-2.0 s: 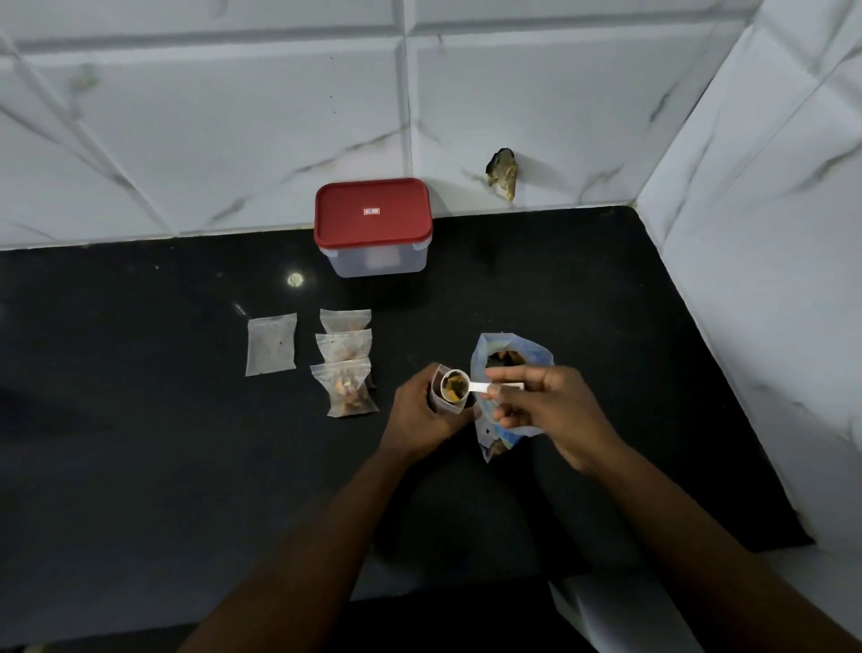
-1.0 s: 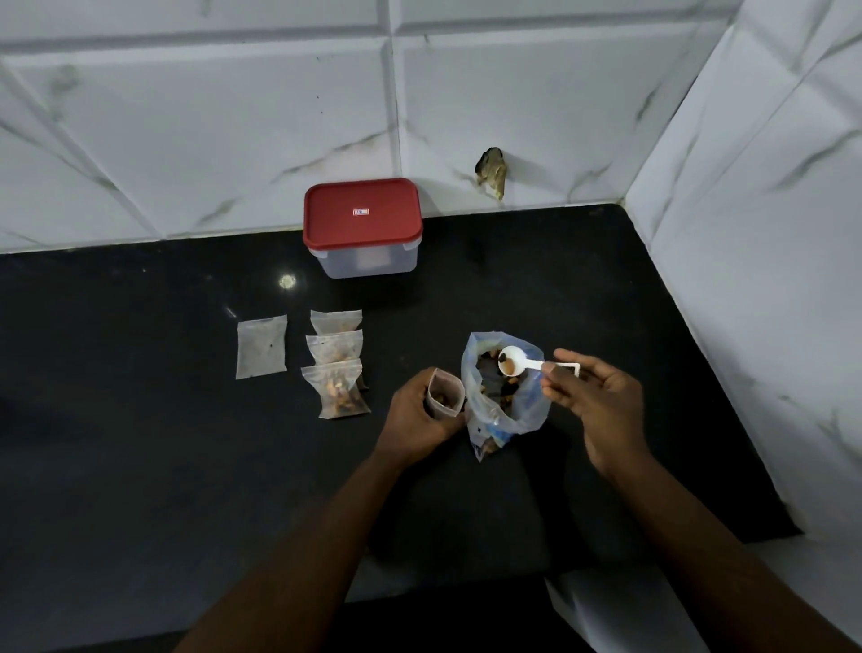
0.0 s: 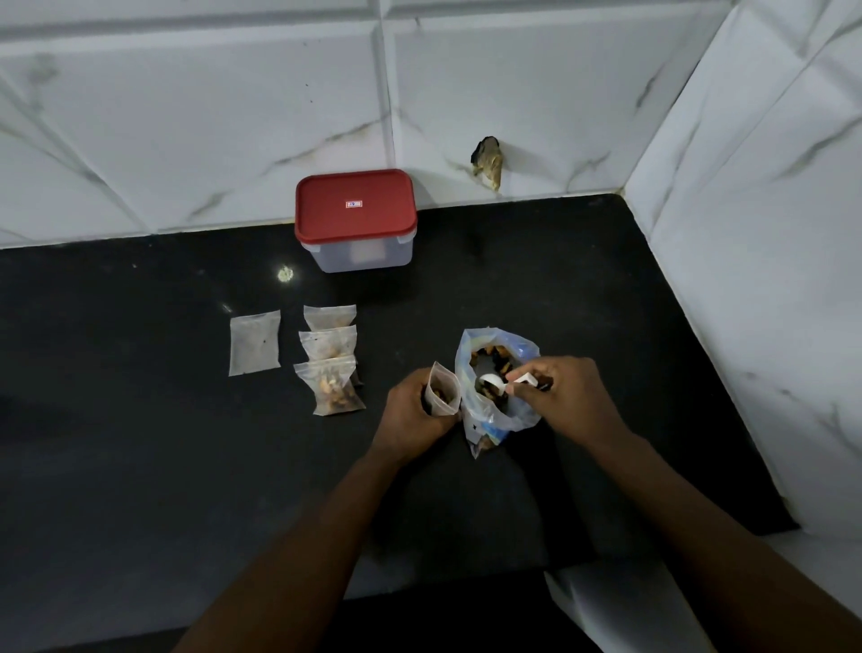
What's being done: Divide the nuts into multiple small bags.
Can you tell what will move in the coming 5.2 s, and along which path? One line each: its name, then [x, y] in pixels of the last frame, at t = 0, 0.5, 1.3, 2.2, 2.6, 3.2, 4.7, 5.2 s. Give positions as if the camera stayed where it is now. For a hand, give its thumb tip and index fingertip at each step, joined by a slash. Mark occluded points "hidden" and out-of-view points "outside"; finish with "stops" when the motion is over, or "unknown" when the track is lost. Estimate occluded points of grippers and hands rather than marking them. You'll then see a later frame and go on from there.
white plastic measuring spoon: [505, 384] [495, 392] [520, 380] [449, 410] [503, 367] [489, 363] [504, 400] [500, 398]
right hand: [514, 391]/[508, 377] [509, 392]/[504, 387] [541, 382]/[534, 379] [475, 424]/[466, 409] [529, 379]/[526, 367] [500, 381]/[496, 371] [512, 403]/[505, 396] [514, 395]/[513, 390]

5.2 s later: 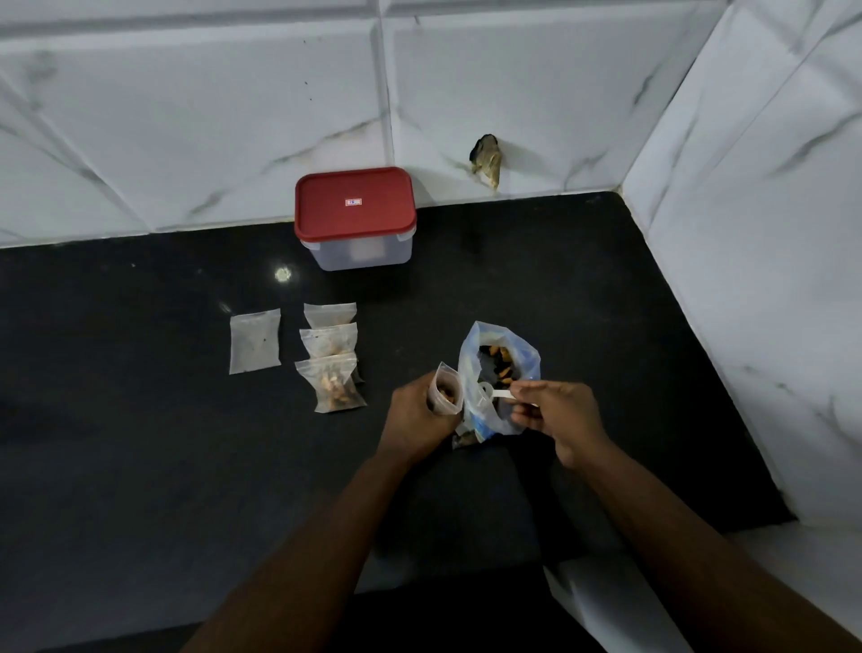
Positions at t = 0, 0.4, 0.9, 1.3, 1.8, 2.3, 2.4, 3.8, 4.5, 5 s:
white plastic measuring spoon: [501, 393] [504, 384] [523, 370] [455, 392] [467, 390] [519, 382] [512, 384] stops
small clear zip bag: [446, 390] [447, 391] [433, 392] [434, 399] [435, 398] [432, 396] [432, 396] [334, 418] [324, 417] [334, 405]
left hand: [462, 408]/[461, 393] [471, 408]/[462, 391] [458, 410]/[449, 392] [461, 417]/[449, 393] [460, 417]/[451, 388] [456, 420]/[449, 392] [450, 423]/[448, 391] [311, 395]/[332, 402] [300, 404]/[308, 403] [312, 387]/[315, 388]
right hand: [514, 391]/[513, 386] [514, 383]/[511, 381] [544, 372]/[540, 366] [477, 401]/[474, 384] [491, 403]/[486, 386] [530, 382]/[529, 371] [517, 386]/[518, 374] [352, 388]/[353, 386] [337, 396]/[341, 390] [346, 383]/[352, 376]

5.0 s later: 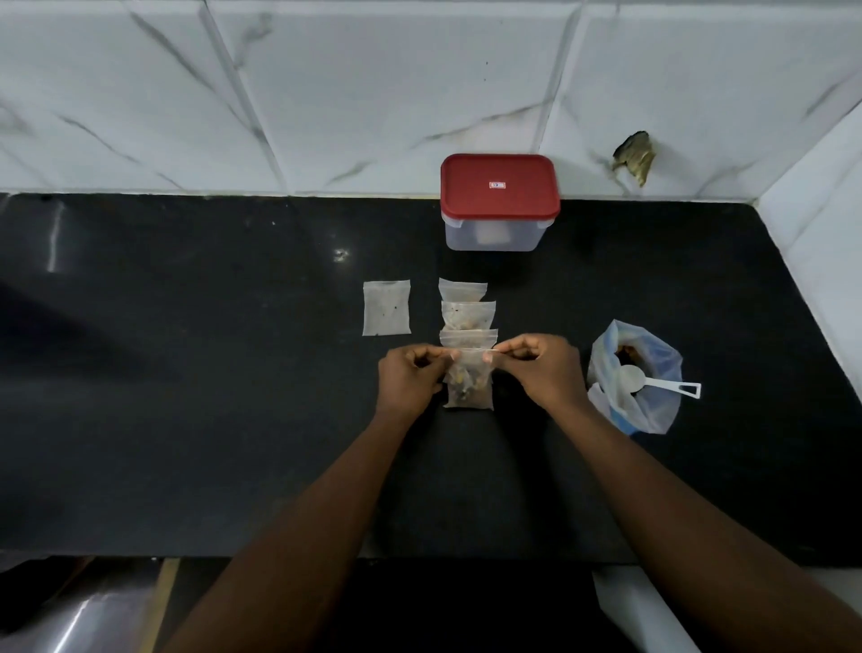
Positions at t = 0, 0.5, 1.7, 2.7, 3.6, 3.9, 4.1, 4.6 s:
small clear zip bag: [387, 307] [387, 307] [385, 299] [597, 352] [613, 376] [610, 378] [606, 377] [613, 384]
left hand: [452, 357]/[455, 358] [415, 322]/[414, 321] [366, 285]/[376, 278] [609, 379]/[598, 321] [655, 401]/[640, 347] [653, 404]/[636, 352] [648, 402]/[632, 349] [652, 416]/[637, 361]
right hand: [488, 358]/[493, 352] [465, 314]/[462, 304] [403, 280]/[398, 282] [614, 345]/[602, 355] [615, 370]/[619, 352] [620, 381]/[626, 352] [619, 381]/[622, 349] [606, 380]/[609, 356]

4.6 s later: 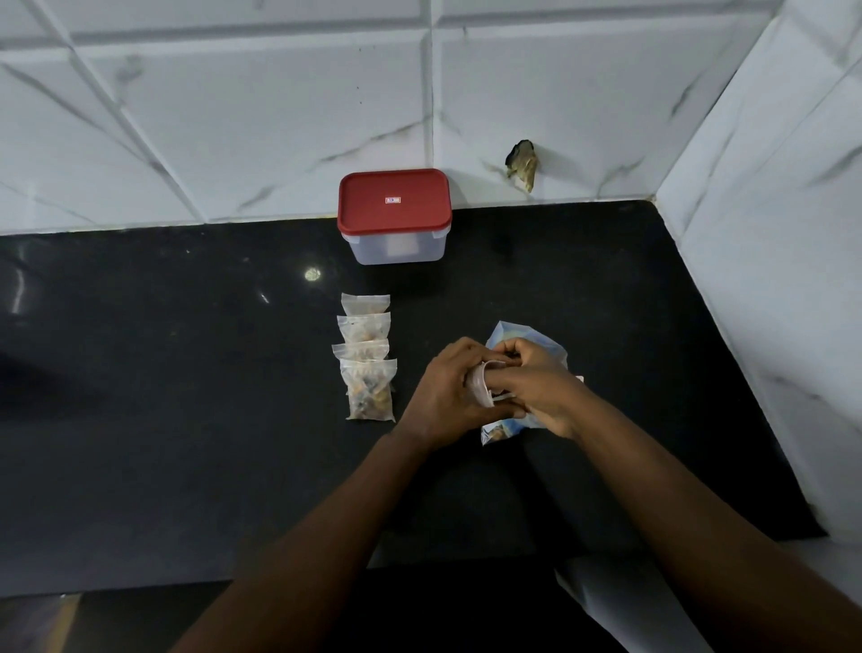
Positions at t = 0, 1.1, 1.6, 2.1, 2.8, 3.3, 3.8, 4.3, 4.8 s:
white plastic measuring spoon: hidden [545, 378] [550, 366] [543, 370] [537, 389] [534, 393] [540, 387] [546, 396] [539, 401]
small clear zip bag: [486, 384] [452, 381] [470, 402] [479, 418] [482, 410] [482, 413] stops
left hand: [520, 411]/[506, 360] [477, 397]/[462, 367] [493, 425]/[479, 389] [497, 433]/[481, 409] [497, 422]/[485, 405] [509, 433]/[489, 402] [510, 441]/[496, 405] [504, 426]/[497, 406] [505, 425]/[504, 412]
right hand: [477, 380]/[483, 357] [563, 388]/[578, 357] [565, 379]/[564, 371] [557, 377]/[552, 371] [563, 380]/[539, 385] [551, 387]/[530, 388] [540, 386]/[530, 381] [541, 397]/[533, 396] [545, 392]/[539, 397]

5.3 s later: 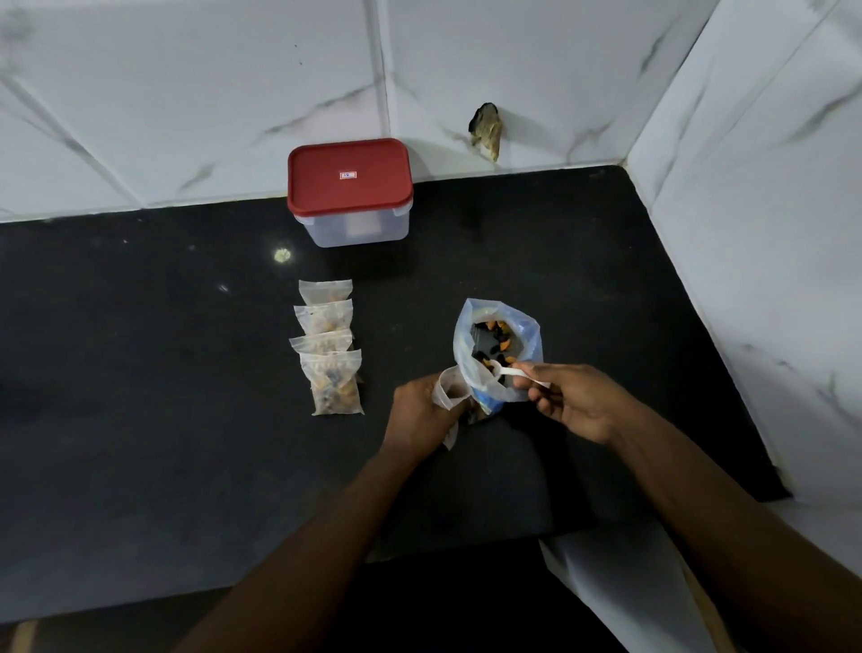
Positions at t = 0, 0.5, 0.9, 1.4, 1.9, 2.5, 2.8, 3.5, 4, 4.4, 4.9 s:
white plastic measuring spoon: [510, 372] [509, 360] [523, 338] [463, 341] [449, 354] [483, 332] [521, 330] [503, 351] stops
small clear zip bag: [451, 393] [440, 388] [430, 363] [431, 357] [440, 356] [439, 354] [436, 358] [443, 365] [443, 370] [445, 370] [444, 377]
left hand: [467, 399]/[462, 378] [464, 406]/[458, 382] [466, 381]/[443, 348] [463, 377]/[447, 341] [469, 368]/[455, 350] [466, 372]/[455, 344] [466, 377]/[455, 349] [467, 378]/[457, 358] [460, 374]/[458, 357] [462, 381]/[458, 368] [464, 388]/[457, 376]
right hand: [523, 371]/[513, 373] [524, 360]/[514, 363] [541, 340]/[528, 339] [489, 336]/[476, 337] [466, 360]/[456, 361] [501, 345]/[503, 324] [543, 330]/[538, 324] [505, 362]/[498, 348] [500, 355]/[498, 350] [502, 345]/[498, 342] [507, 347]/[503, 344]

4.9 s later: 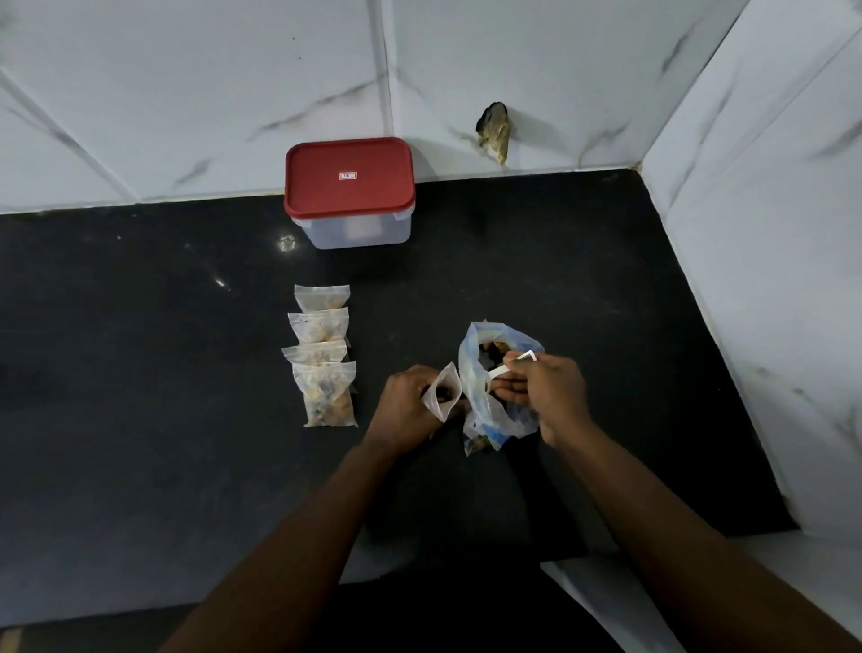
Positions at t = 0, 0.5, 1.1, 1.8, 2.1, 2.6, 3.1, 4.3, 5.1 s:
white plastic measuring spoon: [504, 369] [527, 372] [475, 356] [450, 390] [496, 363] [557, 360] [526, 349] [503, 358] [505, 343]
small clear zip bag: [442, 392] [435, 381] [438, 382] [437, 386] [445, 378] [441, 371] [442, 347] [425, 353] [428, 361]
left hand: [462, 404]/[455, 391] [467, 403]/[454, 383] [468, 401]/[462, 369] [466, 401]/[454, 381] [469, 399]/[462, 372] [469, 384]/[462, 370] [472, 357]/[459, 343] [449, 362]/[442, 352] [460, 365]/[446, 360]
right hand: [508, 363]/[504, 359] [542, 360]/[542, 347] [495, 343]/[505, 315] [463, 409]/[460, 397] [523, 370]/[524, 354] [570, 364]/[575, 347] [535, 359]/[529, 350] [511, 369]/[503, 362] [510, 351]/[504, 345]

